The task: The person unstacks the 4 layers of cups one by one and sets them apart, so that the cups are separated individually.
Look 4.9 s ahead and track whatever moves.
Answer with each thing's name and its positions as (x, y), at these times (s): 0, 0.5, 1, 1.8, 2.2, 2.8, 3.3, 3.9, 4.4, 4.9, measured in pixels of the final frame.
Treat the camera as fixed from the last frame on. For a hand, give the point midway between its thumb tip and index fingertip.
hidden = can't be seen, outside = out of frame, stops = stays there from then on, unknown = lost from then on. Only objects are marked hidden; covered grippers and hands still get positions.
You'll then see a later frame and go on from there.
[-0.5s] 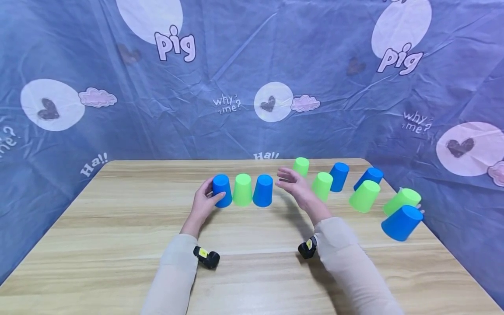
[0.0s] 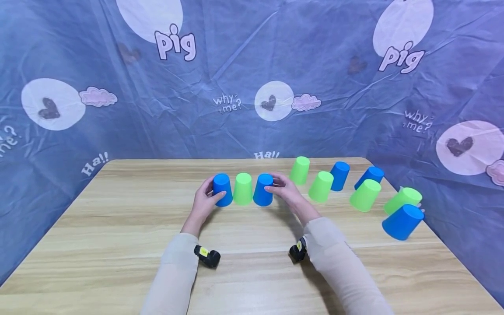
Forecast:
blue plastic cup: (264, 190) (264, 190) (268, 189) (291, 185) (312, 189) (337, 199) (346, 207) (349, 210) stops
right hand: (271, 181) (269, 182) (275, 180) (301, 177) (323, 181) (349, 191) (358, 199) (362, 201) (364, 200) (367, 199)

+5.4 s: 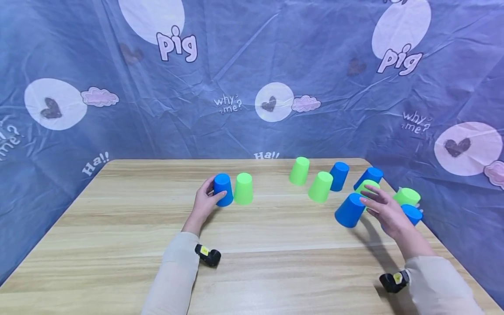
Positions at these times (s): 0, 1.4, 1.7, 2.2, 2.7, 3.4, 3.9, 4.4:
green plastic cup: (243, 189) (243, 189) (243, 189) (243, 189) (244, 189) (243, 189) (247, 186) (263, 182)
right hand: (371, 190) (308, 163) (285, 170) (263, 178) (250, 183) (247, 182) (252, 179) (270, 175)

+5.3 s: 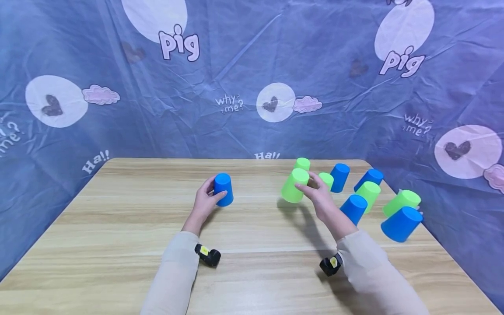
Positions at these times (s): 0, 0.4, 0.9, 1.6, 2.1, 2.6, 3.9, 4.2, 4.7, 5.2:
green plastic cup: (295, 186) (304, 191) (309, 202) (309, 211) stops
blue plastic cup: (224, 190) (223, 190) (223, 190) (225, 189) (225, 189) (225, 187) (265, 162) (273, 162) (286, 170) (289, 176)
right hand: (305, 178) (314, 183) (320, 194) (320, 204) stops

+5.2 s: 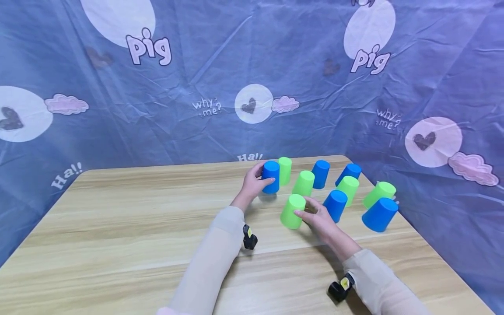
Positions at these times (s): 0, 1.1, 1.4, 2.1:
blue plastic cup: (271, 177) (260, 183) stops
left hand: (276, 169) (264, 176) stops

